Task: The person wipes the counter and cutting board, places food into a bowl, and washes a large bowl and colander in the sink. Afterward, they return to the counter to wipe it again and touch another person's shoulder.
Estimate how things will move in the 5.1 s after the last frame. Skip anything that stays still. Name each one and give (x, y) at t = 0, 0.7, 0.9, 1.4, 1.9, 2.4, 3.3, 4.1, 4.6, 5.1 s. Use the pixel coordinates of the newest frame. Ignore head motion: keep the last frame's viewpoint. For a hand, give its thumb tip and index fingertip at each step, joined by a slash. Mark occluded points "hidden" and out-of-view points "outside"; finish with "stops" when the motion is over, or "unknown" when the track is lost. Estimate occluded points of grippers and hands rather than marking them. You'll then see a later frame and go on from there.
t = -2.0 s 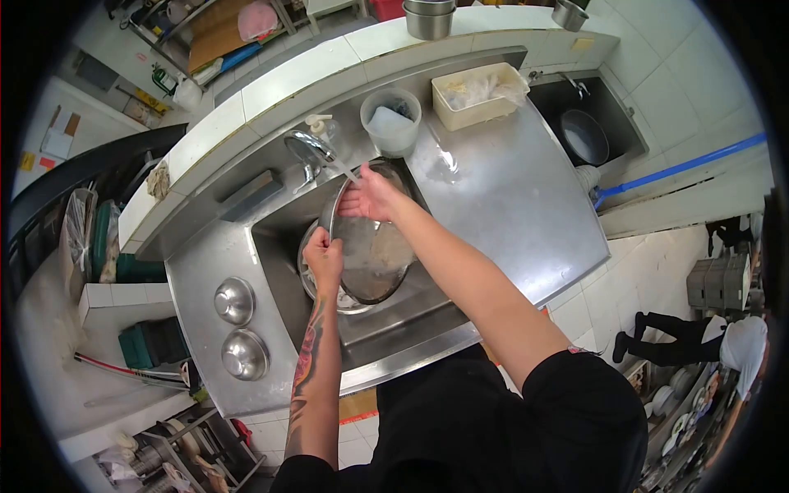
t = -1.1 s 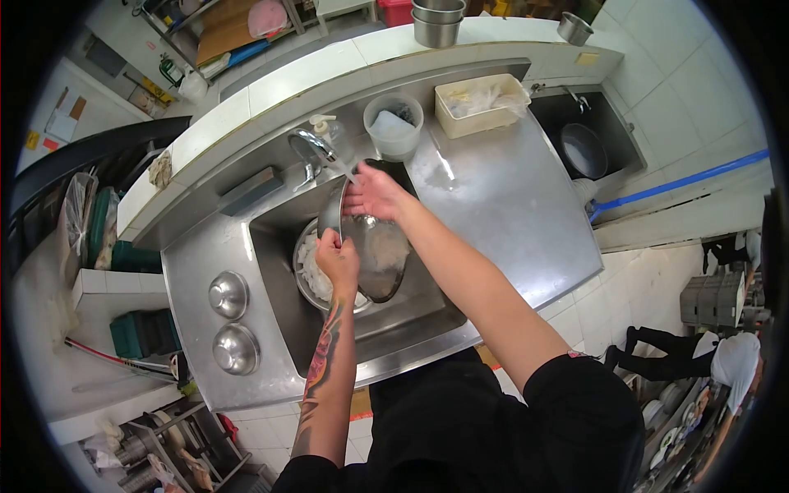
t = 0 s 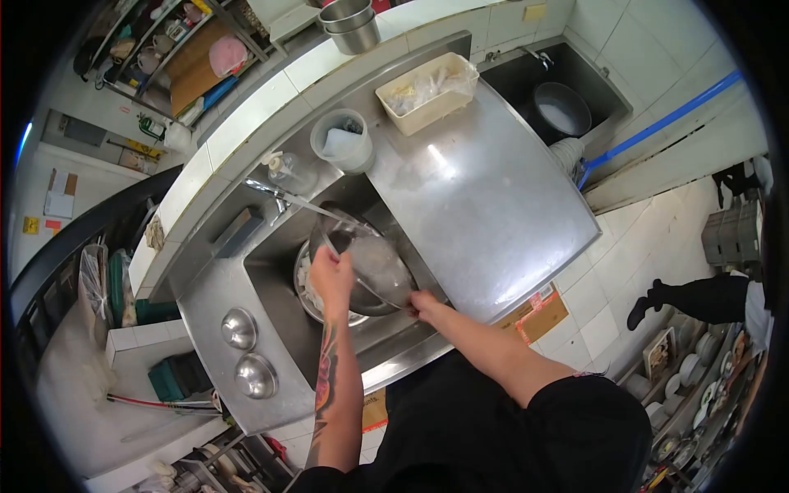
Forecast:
large stainless steel bowl: (362, 264) (341, 279) (339, 276) (319, 265) (334, 256) stops
left hand: (342, 251)/(335, 261) (301, 315)/(299, 317) (299, 324)/(294, 321) (274, 283)/(272, 270) (335, 272)/(330, 271) (331, 269)/(326, 275) (315, 268)/(309, 260) (318, 275)/(299, 241) (324, 281)/(305, 247) (330, 271)/(314, 238)
right hand: (405, 295)/(404, 294) (399, 301)/(392, 301) (397, 299)/(393, 294) (369, 279)/(379, 255) (305, 199)/(304, 199) (313, 201)/(314, 205) (304, 218)/(301, 217) (306, 211)/(303, 214) (304, 218)/(310, 217) (311, 200)/(318, 201)

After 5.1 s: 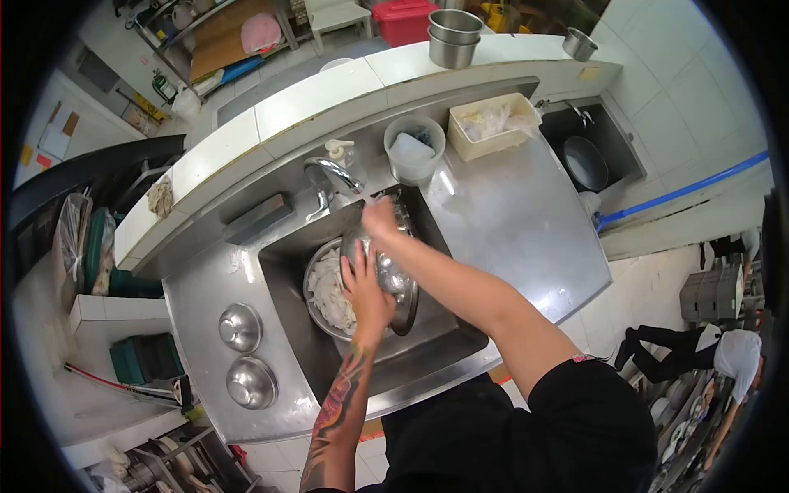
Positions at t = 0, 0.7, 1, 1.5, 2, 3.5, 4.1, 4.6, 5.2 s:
large stainless steel bowl: (382, 261) (386, 262) (384, 266) (386, 266) (381, 271) (389, 254) (417, 255) (423, 260) (456, 353)
left hand: (380, 282)/(373, 243) (383, 295)/(361, 264) (371, 307)/(360, 274) (361, 299)/(337, 269) (358, 316)/(335, 283) (414, 275)/(415, 248) (359, 257)/(380, 261) (333, 231)/(341, 232) (345, 248)/(328, 225)
right hand: (363, 201)/(366, 204) (364, 216)/(360, 223) (372, 205)/(362, 216) (349, 231)/(346, 238) (362, 197)/(349, 202) (411, 196)/(402, 210) (457, 228)/(454, 244) (442, 255)/(442, 266) (458, 374)/(458, 361)

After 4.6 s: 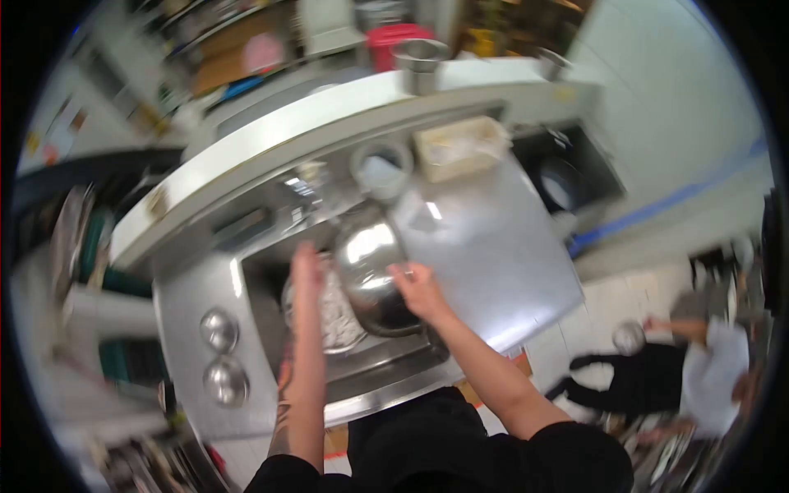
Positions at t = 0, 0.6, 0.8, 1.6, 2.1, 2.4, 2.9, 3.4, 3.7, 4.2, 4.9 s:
large stainless steel bowl: (376, 270) (392, 353) (400, 379) (354, 431) (338, 415) (280, 414) (247, 425) (255, 423) (257, 422) (214, 420) (113, 435)
left hand: (305, 244)/(313, 246) (312, 259)/(299, 238) (321, 337)/(315, 319) (333, 420)/(321, 403) (285, 491)/(270, 486) outside outside outside outside outside outside
right hand: (393, 266)/(394, 277) (393, 373)/(399, 363) (402, 393)/(401, 381) (383, 451)/(387, 444) (381, 449)/(382, 445) (325, 433)/(327, 427) (285, 419)/(288, 420) (303, 425)/(305, 424) (314, 424)/(315, 423) (244, 445)/(247, 431) (118, 433)/(114, 425)

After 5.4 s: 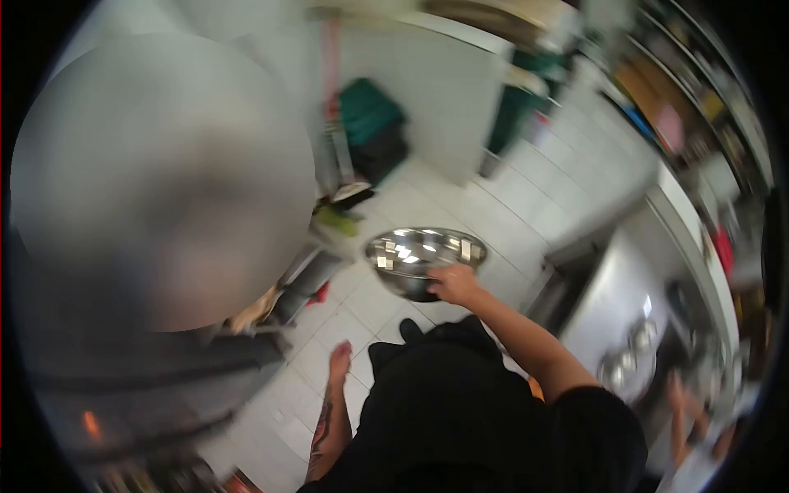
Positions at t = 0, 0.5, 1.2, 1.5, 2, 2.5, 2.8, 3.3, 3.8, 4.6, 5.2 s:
large stainless steel bowl: (425, 261) (517, 263) (487, 281) (503, 276) (531, 283) hidden hidden hidden hidden hidden hidden
left hand: (349, 345)/(350, 346) (343, 331)/(343, 334) (459, 276)/(459, 276) (481, 273)/(482, 255) (518, 267)/(527, 254) (552, 292)/(551, 293) (562, 290)/(559, 303) unknown
right hand: (431, 286)/(433, 274) (491, 266)/(499, 266) (468, 290)/(469, 287) (544, 315)/(543, 315) (530, 342)/(529, 342) (535, 323)/(534, 326) (537, 310)/(536, 309) unknown

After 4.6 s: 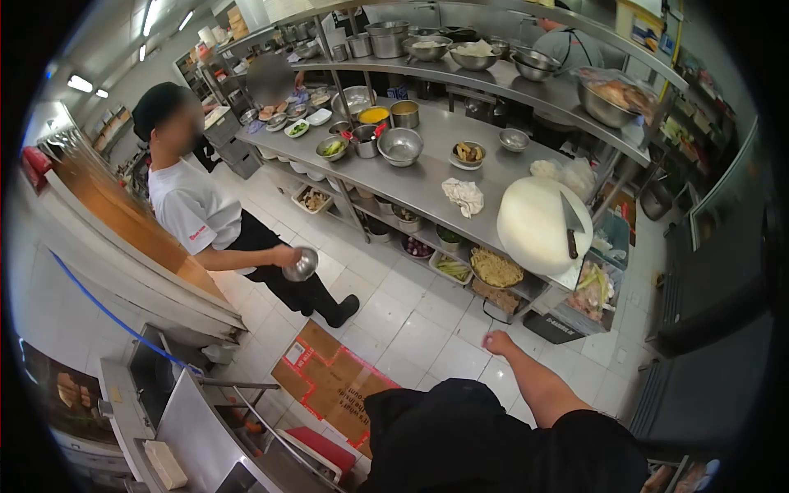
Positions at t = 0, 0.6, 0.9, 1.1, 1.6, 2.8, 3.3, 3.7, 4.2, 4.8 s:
crumpled white cloth: (464, 196) (464, 196) (458, 192) (457, 194) (450, 189) stops
left hand: (377, 468)/(365, 466) (266, 326)/(255, 319) (272, 280)/(264, 271) (308, 305)/(299, 299) (291, 288)/(289, 290) (297, 272)/(289, 272) (287, 276)/(280, 277) (264, 266)/(260, 266) (233, 264)/(230, 267) (239, 278)/(237, 284)
right hand: (484, 343)/(483, 341) (440, 253)/(440, 251) (463, 197)/(470, 186) (458, 194)/(462, 185) (450, 191)/(460, 182) (445, 185)/(446, 179) (450, 191)/(451, 184) (394, 194)/(397, 186) (298, 176)/(297, 174) (263, 154)/(262, 153)

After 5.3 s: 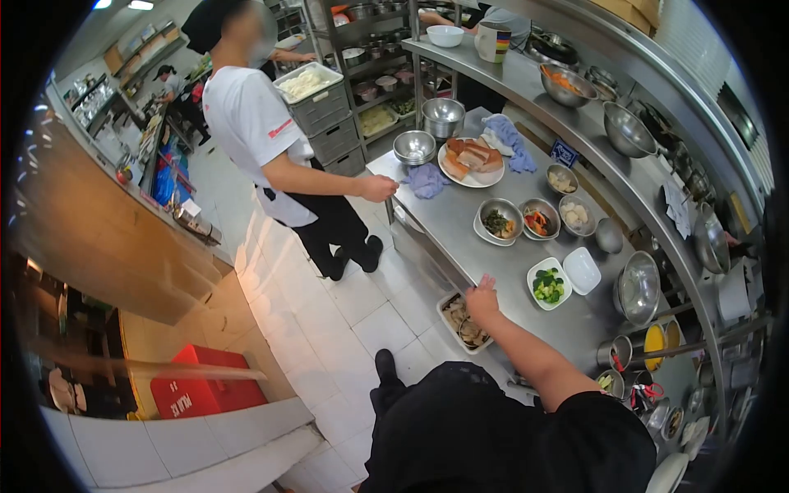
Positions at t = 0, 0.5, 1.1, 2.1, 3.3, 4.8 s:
left hand: (377, 447)/(373, 444) (280, 353)/(277, 350) (322, 375)/(320, 372) (299, 356)/(298, 350) (332, 134)/(325, 114) (310, 142)/(306, 122)

